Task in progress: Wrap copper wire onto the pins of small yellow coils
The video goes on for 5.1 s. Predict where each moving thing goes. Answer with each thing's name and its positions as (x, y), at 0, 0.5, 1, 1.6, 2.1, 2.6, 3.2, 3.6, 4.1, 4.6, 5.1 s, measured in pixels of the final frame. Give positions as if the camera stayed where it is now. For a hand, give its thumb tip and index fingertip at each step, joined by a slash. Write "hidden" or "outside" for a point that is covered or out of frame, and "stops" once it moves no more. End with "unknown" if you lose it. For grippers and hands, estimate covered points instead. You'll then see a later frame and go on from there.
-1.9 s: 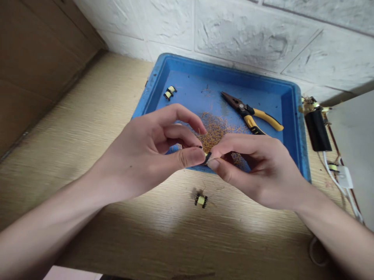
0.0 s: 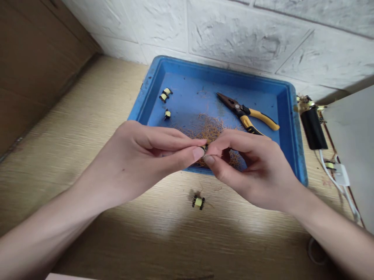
small yellow coil with black bobbin and copper leads: (205, 149) (204, 149) (205, 149) (206, 151) (206, 149) (210, 146) (209, 150) (205, 147) (202, 144) (205, 144) (208, 159)
left hand: (205, 152)/(212, 146) (204, 152)/(209, 146) (204, 152)/(206, 147) (202, 153)/(214, 149) (202, 152)/(216, 149) (200, 150)/(215, 139) (197, 151)/(208, 146) (195, 146)/(209, 149) (196, 144)/(209, 143) (197, 141)/(206, 141) (204, 146)/(206, 154)
right hand: (210, 162)/(211, 170) (208, 158)/(212, 168) (209, 160)/(213, 168) (208, 160)/(213, 168) (213, 159)/(214, 168) (211, 154)/(218, 161) (206, 164)/(213, 162) (205, 154)/(208, 159) (211, 150)/(214, 158) (215, 152)/(216, 160) (205, 170)/(216, 172)

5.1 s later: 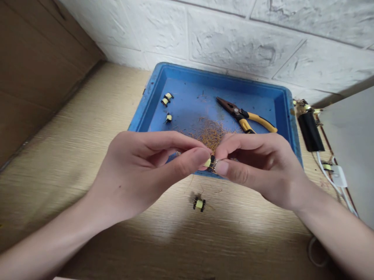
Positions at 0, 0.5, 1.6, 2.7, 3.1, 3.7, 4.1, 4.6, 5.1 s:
small yellow coil with black bobbin and copper leads: (209, 162) (210, 166) (212, 164) (203, 161) (203, 160) (199, 167) (200, 164) (205, 164) (210, 161)
left hand: (205, 149)/(207, 157) (209, 155)/(212, 161) (210, 155)/(214, 157) (208, 152)/(209, 157) (207, 157)/(210, 156) (203, 157)/(202, 164) (203, 156)/(202, 164) (210, 153)/(210, 162) (209, 152)/(211, 158)
right hand: (206, 172)/(217, 174) (204, 184)/(216, 176) (210, 174)/(220, 172) (212, 175)/(226, 175) (212, 169)/(224, 175) (210, 178)/(218, 185) (211, 174)/(219, 179) (211, 174)/(217, 165) (211, 171)/(217, 168)

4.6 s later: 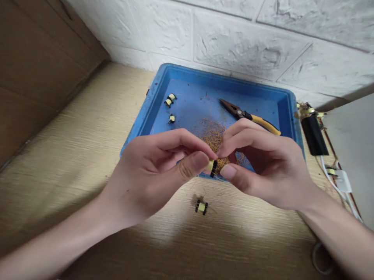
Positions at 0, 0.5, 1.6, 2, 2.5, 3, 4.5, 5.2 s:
small yellow coil with black bobbin and copper leads: (210, 166) (214, 163) (217, 169) (217, 170) (213, 167) stops
left hand: (215, 156)/(216, 165) (214, 154)/(217, 161) (214, 158)/(219, 164) (212, 158)/(219, 163) (208, 154)/(213, 161) (210, 151)/(215, 158) (211, 167)/(217, 166) (209, 167)/(219, 166)
right hand: (216, 177)/(222, 168) (216, 173)/(222, 171) (215, 185)/(223, 178) (212, 187)/(223, 177) (212, 179)/(222, 172) (211, 179)/(219, 174) (216, 183)/(224, 176) (213, 176)/(224, 170)

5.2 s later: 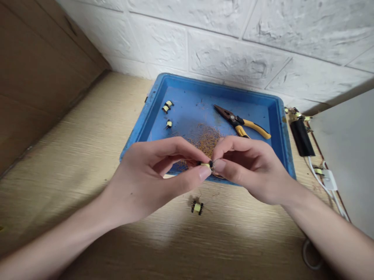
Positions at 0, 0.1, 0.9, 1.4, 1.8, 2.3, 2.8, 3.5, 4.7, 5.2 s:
small yellow coil with black bobbin and copper leads: (206, 166) (206, 164) (204, 164) (201, 156) (202, 157) (203, 159) (208, 163) (208, 165) (208, 165) (207, 162)
left hand: (203, 169)/(211, 167) (204, 168)/(211, 166) (203, 166)/(204, 167) (204, 158)/(202, 155) (204, 160)/(205, 155) (201, 160)/(208, 159) (205, 165)/(210, 161) (205, 167)/(209, 164) (206, 164)/(211, 165) (204, 161)/(206, 162)
right hand: (206, 177)/(216, 171) (207, 174)/(216, 169) (217, 146)/(228, 151) (212, 148)/(214, 180) (207, 168)/(219, 178) (210, 160)/(216, 170) (205, 176)/(216, 172) (203, 176)/(219, 174) (204, 186)/(218, 177) (202, 177)/(215, 173)

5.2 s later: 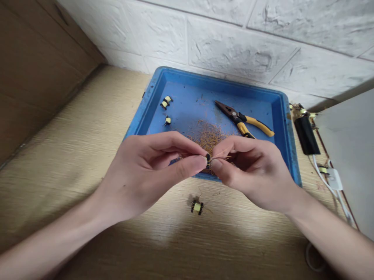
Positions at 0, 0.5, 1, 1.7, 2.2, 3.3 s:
small yellow coil with black bobbin and copper leads: (207, 161) (203, 160) (208, 171) (209, 175) (202, 157) (206, 160)
left hand: (204, 159)/(207, 160) (201, 159)/(204, 159) (204, 169)/(211, 172) (203, 171)/(211, 176) (200, 156)/(205, 156) (202, 157)/(206, 162)
right hand: (202, 177)/(216, 173) (208, 165)/(213, 154) (205, 171)/(217, 166) (209, 160)/(214, 155) (208, 167)/(220, 171) (207, 171)/(215, 174)

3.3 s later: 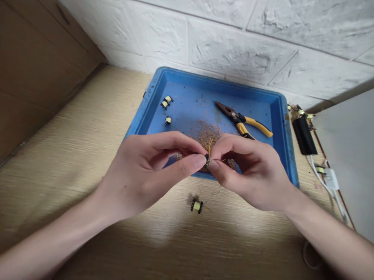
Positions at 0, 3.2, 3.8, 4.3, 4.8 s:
small yellow coil with black bobbin and copper leads: (206, 159) (206, 161) (209, 167) (206, 174) (209, 175)
left hand: (202, 157)/(206, 161) (190, 159)/(205, 167) (198, 158)/(215, 157) (193, 168)/(224, 176) (197, 171)/(216, 181)
right hand: (206, 170)/(215, 173) (219, 166)/(216, 170) (217, 175)/(222, 183) (212, 180)/(216, 185) (212, 179)/(218, 185)

